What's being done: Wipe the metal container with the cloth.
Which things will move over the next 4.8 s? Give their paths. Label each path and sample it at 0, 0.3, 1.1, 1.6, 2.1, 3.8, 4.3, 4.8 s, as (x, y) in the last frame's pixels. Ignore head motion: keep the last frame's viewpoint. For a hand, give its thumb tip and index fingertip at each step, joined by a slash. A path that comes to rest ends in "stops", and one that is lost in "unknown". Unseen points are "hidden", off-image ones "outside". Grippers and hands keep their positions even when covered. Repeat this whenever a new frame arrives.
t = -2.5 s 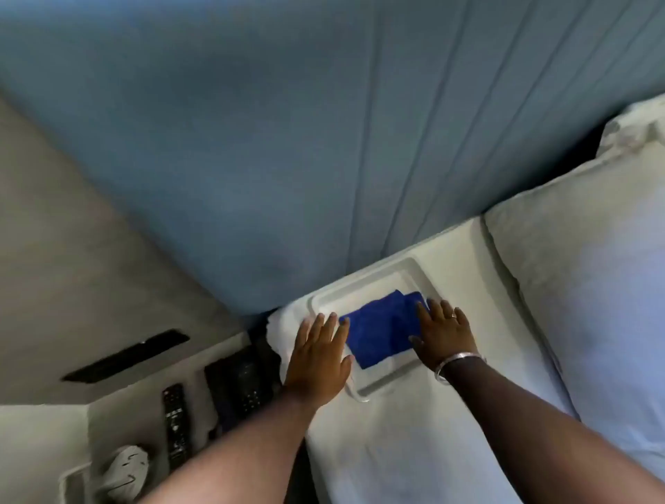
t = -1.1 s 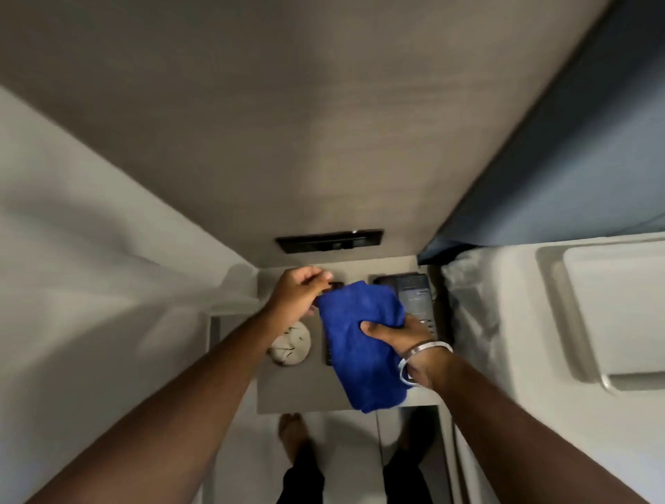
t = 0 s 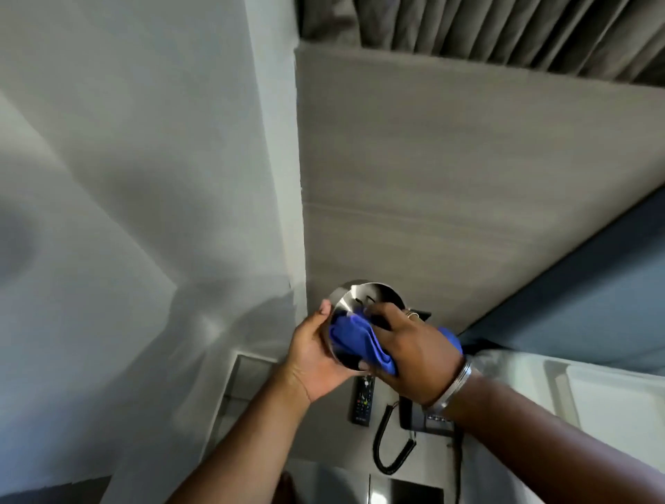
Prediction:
blue cloth: (362, 341) (416, 374) (447, 258) (443, 249) (516, 352) (543, 398) (542, 369) (551, 283)
round metal container: (364, 320) (434, 340) (460, 304) (435, 268) (463, 278) (521, 207) (515, 225) (400, 151)
left hand: (347, 309)/(376, 308) (404, 323)/(450, 320) (423, 277)/(457, 252) (384, 247)/(445, 223) (416, 269)/(482, 255) (472, 183)/(523, 167) (457, 192)/(522, 201) (311, 113)/(414, 94)
right hand: (373, 362)/(353, 327) (440, 370)/(406, 366) (513, 266)/(488, 262) (472, 321)/(438, 249) (443, 324)/(399, 276) (595, 215)/(580, 211) (510, 312)/(508, 268) outside

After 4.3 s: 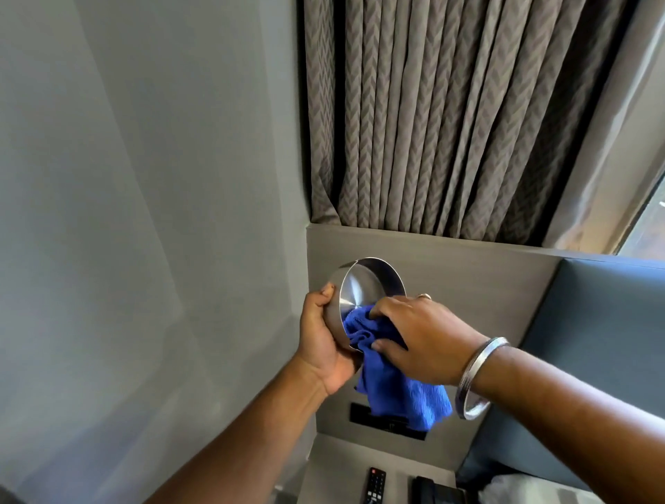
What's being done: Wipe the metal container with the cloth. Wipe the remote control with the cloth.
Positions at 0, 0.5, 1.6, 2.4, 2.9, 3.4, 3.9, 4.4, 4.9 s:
blue cloth: (395, 374) (373, 321) (395, 293) (353, 424) (393, 473) (416, 501) outside outside (395, 409)
round metal container: (365, 301) (325, 275) (320, 309) (347, 330) (332, 432) (323, 496) outside (316, 501) (316, 501)
black remote control: (375, 487) (375, 487) (375, 487) (375, 487) (375, 487) (375, 487) (375, 487) (387, 458) (339, 392)
left hand: (343, 289)/(379, 296) (296, 263)/(338, 256) (298, 281)/(342, 277) (301, 323)/(345, 321) unknown
right hand: (370, 339)/(374, 323) (388, 259)/(381, 258) (329, 296)/(316, 290) (335, 353)/(343, 362) unknown

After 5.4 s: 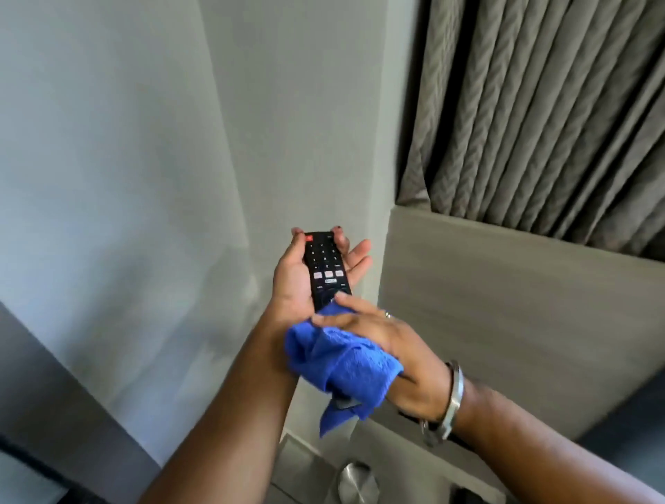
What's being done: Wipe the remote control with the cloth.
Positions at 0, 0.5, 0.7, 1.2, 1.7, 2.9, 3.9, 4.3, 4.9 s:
blue cloth: (341, 366) (395, 305) (360, 300) (401, 336) (415, 401) (391, 354) (389, 375) (397, 354) (400, 426)
black remote control: (327, 275) (344, 338) (349, 334) (363, 329) (380, 335) (374, 340) (372, 364) (387, 372) (383, 336)
left hand: (304, 229)/(344, 236) (316, 227)/(360, 238) (318, 206)/(363, 222) (336, 210)/(385, 225) (361, 230)/(407, 248) (344, 230)/(391, 243) (347, 253)/(392, 264) (362, 258)/(408, 271) (363, 258)/(401, 270)
right hand: (343, 360)/(323, 332) (394, 303)/(375, 262) (380, 301)/(354, 274) (417, 323)/(382, 297) (414, 359)/(388, 357) (404, 369)/(380, 338) (409, 389)/(379, 359) (411, 360)/(391, 331) (418, 447)/(390, 411)

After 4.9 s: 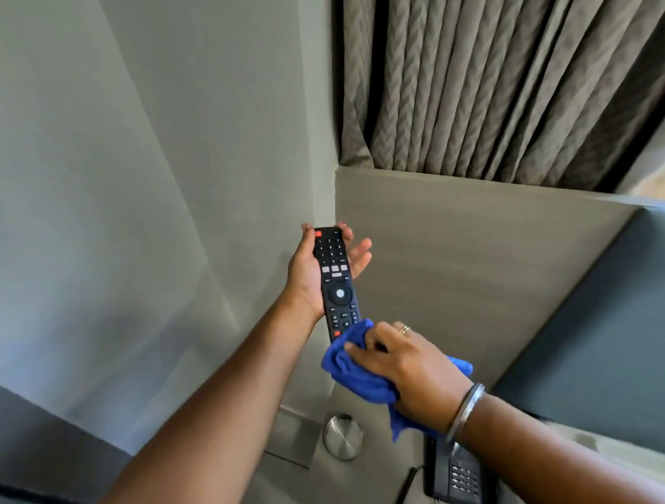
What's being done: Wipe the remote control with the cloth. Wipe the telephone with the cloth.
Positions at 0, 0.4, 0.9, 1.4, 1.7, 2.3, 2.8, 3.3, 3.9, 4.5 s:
blue cloth: (364, 372) (481, 423) (486, 485) (465, 465) (460, 429) (457, 426) (454, 479) (473, 496) (457, 502) (472, 455)
black remote control: (339, 294) (383, 377) (397, 445) (401, 423) stops
left hand: (314, 223)/(351, 231) (397, 337)/(395, 338) (406, 416)/(400, 412) (447, 422)/(445, 411) (446, 421)/(442, 413) (447, 423)/(441, 415) (445, 423)/(439, 426) stops
right hand: (381, 387)/(354, 361) (478, 395)/(473, 379) (493, 466)/(507, 449) (456, 475)/(473, 458) (455, 442)/(463, 421) (463, 439)/(462, 421) outside/(452, 481) outside/(472, 495) outside (473, 486)/(466, 455)

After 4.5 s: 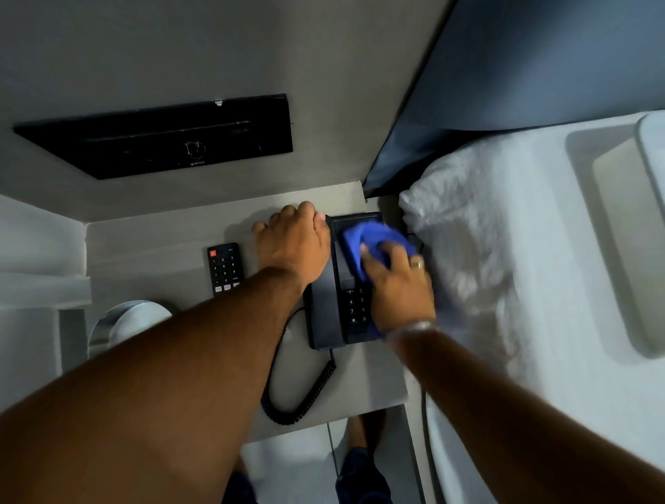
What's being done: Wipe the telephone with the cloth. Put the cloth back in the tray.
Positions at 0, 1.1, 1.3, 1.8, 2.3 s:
blue cloth: (374, 247) (416, 388) (475, 373) (508, 279) outside
left hand: (317, 214)/(309, 221) (284, 174)/(365, 235) (283, 125)/(350, 178) (412, 198)/(393, 183) outside
right hand: (384, 292)/(365, 252) (501, 303)/(405, 302) outside/(551, 256) (617, 320)/(565, 272) outside

